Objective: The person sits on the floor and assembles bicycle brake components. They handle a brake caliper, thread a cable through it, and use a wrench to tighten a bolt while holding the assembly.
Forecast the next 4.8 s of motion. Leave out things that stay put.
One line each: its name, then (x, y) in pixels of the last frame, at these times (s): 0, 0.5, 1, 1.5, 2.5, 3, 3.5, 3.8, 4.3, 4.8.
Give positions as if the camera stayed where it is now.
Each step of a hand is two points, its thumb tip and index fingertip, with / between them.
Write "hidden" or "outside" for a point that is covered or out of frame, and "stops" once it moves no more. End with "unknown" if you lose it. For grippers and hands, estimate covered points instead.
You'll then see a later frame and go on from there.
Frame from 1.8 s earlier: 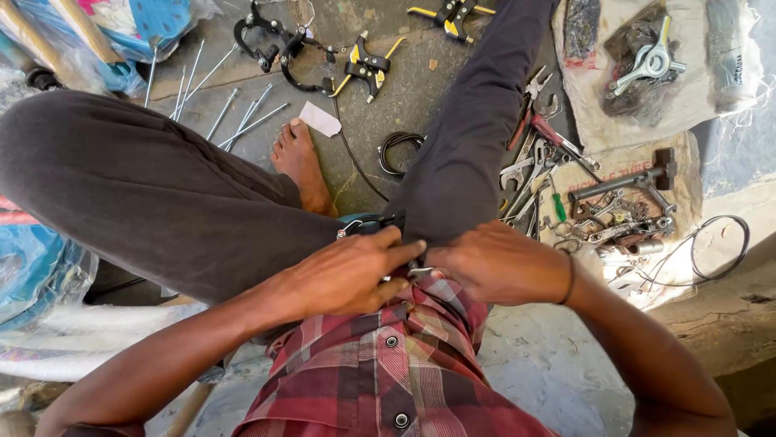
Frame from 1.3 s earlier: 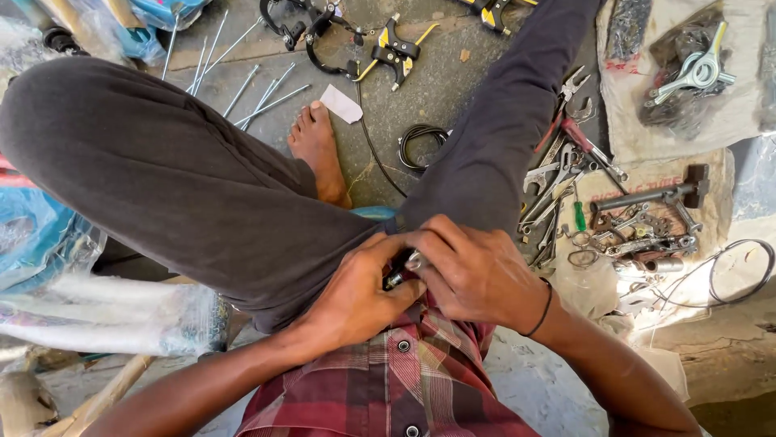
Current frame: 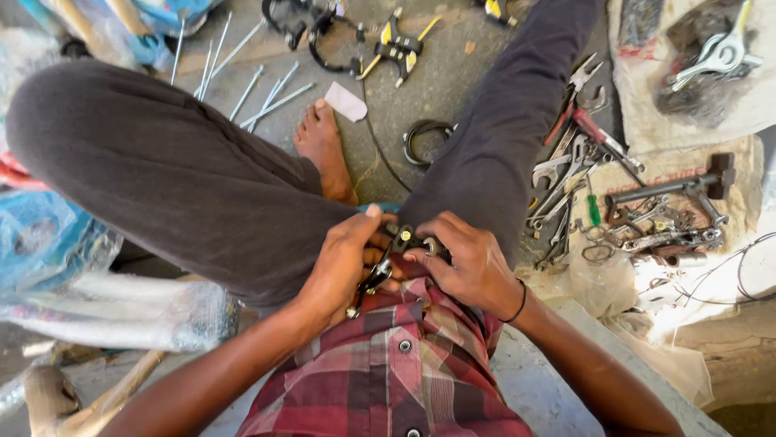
black brake caliper: (383, 262) (386, 276) (388, 276) (389, 268) (383, 287) (388, 283) (386, 284) (381, 270) (385, 275) (361, 272)
small silver wrench: (430, 246) (423, 263) (424, 261) (434, 232) (427, 252) (424, 260) (410, 254) (407, 250) (417, 246) (425, 241)
left hand: (372, 210)/(396, 225) (389, 216)/(413, 245) (390, 219)/(416, 245) (385, 218)/(414, 245) (391, 230)/(405, 266) (386, 234)/(411, 258) (391, 230)/(414, 258) (372, 221)/(402, 241) (379, 226)/(407, 246) (350, 226)/(384, 241)
right hand: (414, 254)/(421, 235) (416, 257)/(410, 240) (407, 262)/(416, 243) (462, 239)/(444, 220) (441, 270)/(413, 260) (443, 268)/(438, 262) (431, 251)/(440, 241) (412, 255)/(426, 268) (421, 250)/(447, 242) (431, 248)/(440, 268)

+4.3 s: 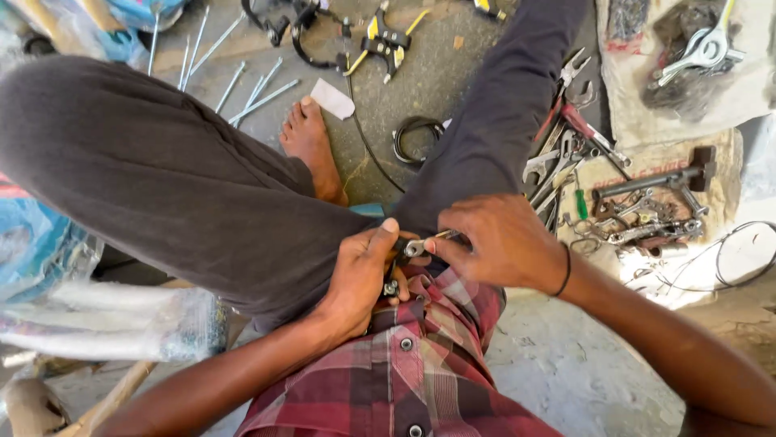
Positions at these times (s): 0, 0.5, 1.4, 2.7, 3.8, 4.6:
black brake caliper: (393, 272) (370, 269) (369, 250) (383, 259) (386, 267) (394, 280)
small silver wrench: (427, 243) (433, 238) (393, 227) (427, 235) (410, 249) (418, 261)
left hand: (388, 223)/(415, 243) (359, 222)/(393, 237) (354, 244)/(357, 214) (364, 203)/(407, 232) (371, 217)/(410, 244) (393, 229)/(417, 263)
right hand: (431, 248)/(457, 239) (440, 246)/(448, 265) (391, 247)/(382, 245) (445, 252)/(439, 238) (448, 244)/(429, 233) (464, 271)/(427, 240)

